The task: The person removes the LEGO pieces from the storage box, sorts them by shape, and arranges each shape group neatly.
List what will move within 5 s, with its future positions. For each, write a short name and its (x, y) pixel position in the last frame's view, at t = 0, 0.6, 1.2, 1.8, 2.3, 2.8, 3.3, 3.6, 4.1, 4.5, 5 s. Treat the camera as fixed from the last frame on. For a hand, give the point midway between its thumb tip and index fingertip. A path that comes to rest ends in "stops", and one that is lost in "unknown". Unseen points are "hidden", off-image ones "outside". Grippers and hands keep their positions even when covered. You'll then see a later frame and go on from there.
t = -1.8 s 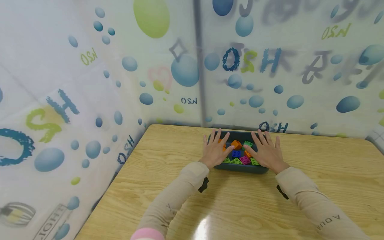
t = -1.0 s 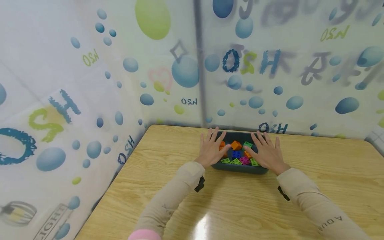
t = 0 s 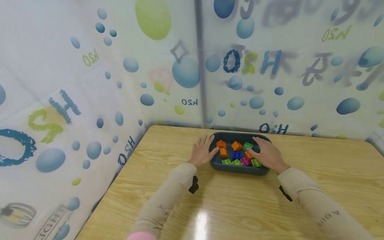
orange sloped LEGO brick: (248, 155) (248, 155) (248, 155) (248, 155) (248, 154) (249, 155) (249, 153) (250, 151) (246, 148) (241, 153) (228, 165)
right hand: (247, 144) (246, 148) (245, 150) (243, 153) (244, 155) (244, 156) (244, 154) (244, 152) (242, 149) (236, 153) (223, 165)

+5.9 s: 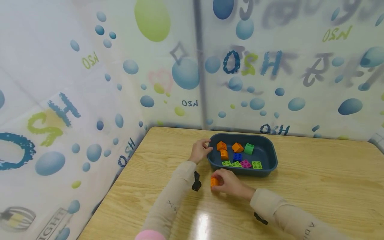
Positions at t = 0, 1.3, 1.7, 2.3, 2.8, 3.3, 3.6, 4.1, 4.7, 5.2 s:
right hand: (208, 184) (209, 183) (209, 183) (211, 179) (218, 162) (221, 151) (221, 148) (220, 152) stops

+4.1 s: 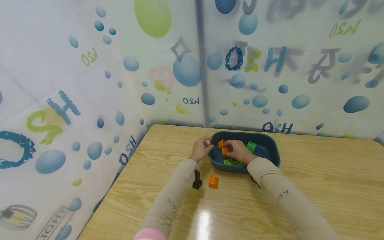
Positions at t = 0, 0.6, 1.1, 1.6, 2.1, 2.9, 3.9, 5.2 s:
orange sloped LEGO brick: (225, 152) (225, 152) (226, 152) (227, 152) (229, 150) (235, 150) (230, 173) (229, 185)
right hand: (222, 151) (221, 151) (221, 153) (221, 153) (224, 149) (231, 149) (225, 172) (223, 184)

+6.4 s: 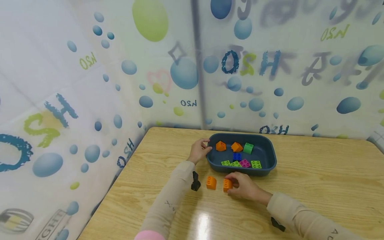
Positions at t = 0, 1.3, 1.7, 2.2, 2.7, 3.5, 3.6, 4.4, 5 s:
right hand: (223, 185) (230, 165) (235, 152) (240, 142) (243, 143) (243, 145) (244, 145) (243, 149) (241, 148)

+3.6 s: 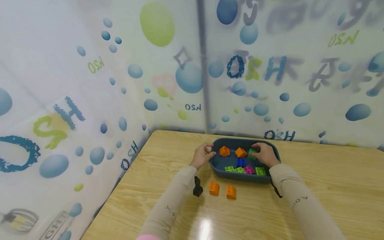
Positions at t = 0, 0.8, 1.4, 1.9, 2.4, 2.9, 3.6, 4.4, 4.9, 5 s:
green sloped LEGO brick: (253, 154) (251, 156) (252, 156) (251, 155) (251, 156) (251, 156) (249, 155) (250, 155) (248, 164) (247, 167)
right hand: (248, 150) (247, 154) (246, 153) (246, 154) (246, 156) (246, 155) (243, 155) (245, 155) (242, 165) (242, 169)

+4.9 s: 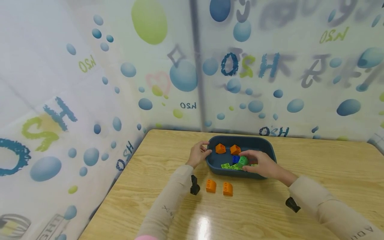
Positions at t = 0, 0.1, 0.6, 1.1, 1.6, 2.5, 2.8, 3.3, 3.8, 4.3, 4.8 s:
green sloped LEGO brick: (243, 161) (243, 164) (248, 186) (246, 191) stops
right hand: (237, 162) (237, 166) (243, 186) (240, 191) (240, 191) (244, 193) (245, 193) (246, 190) (250, 172) (240, 151) (234, 146)

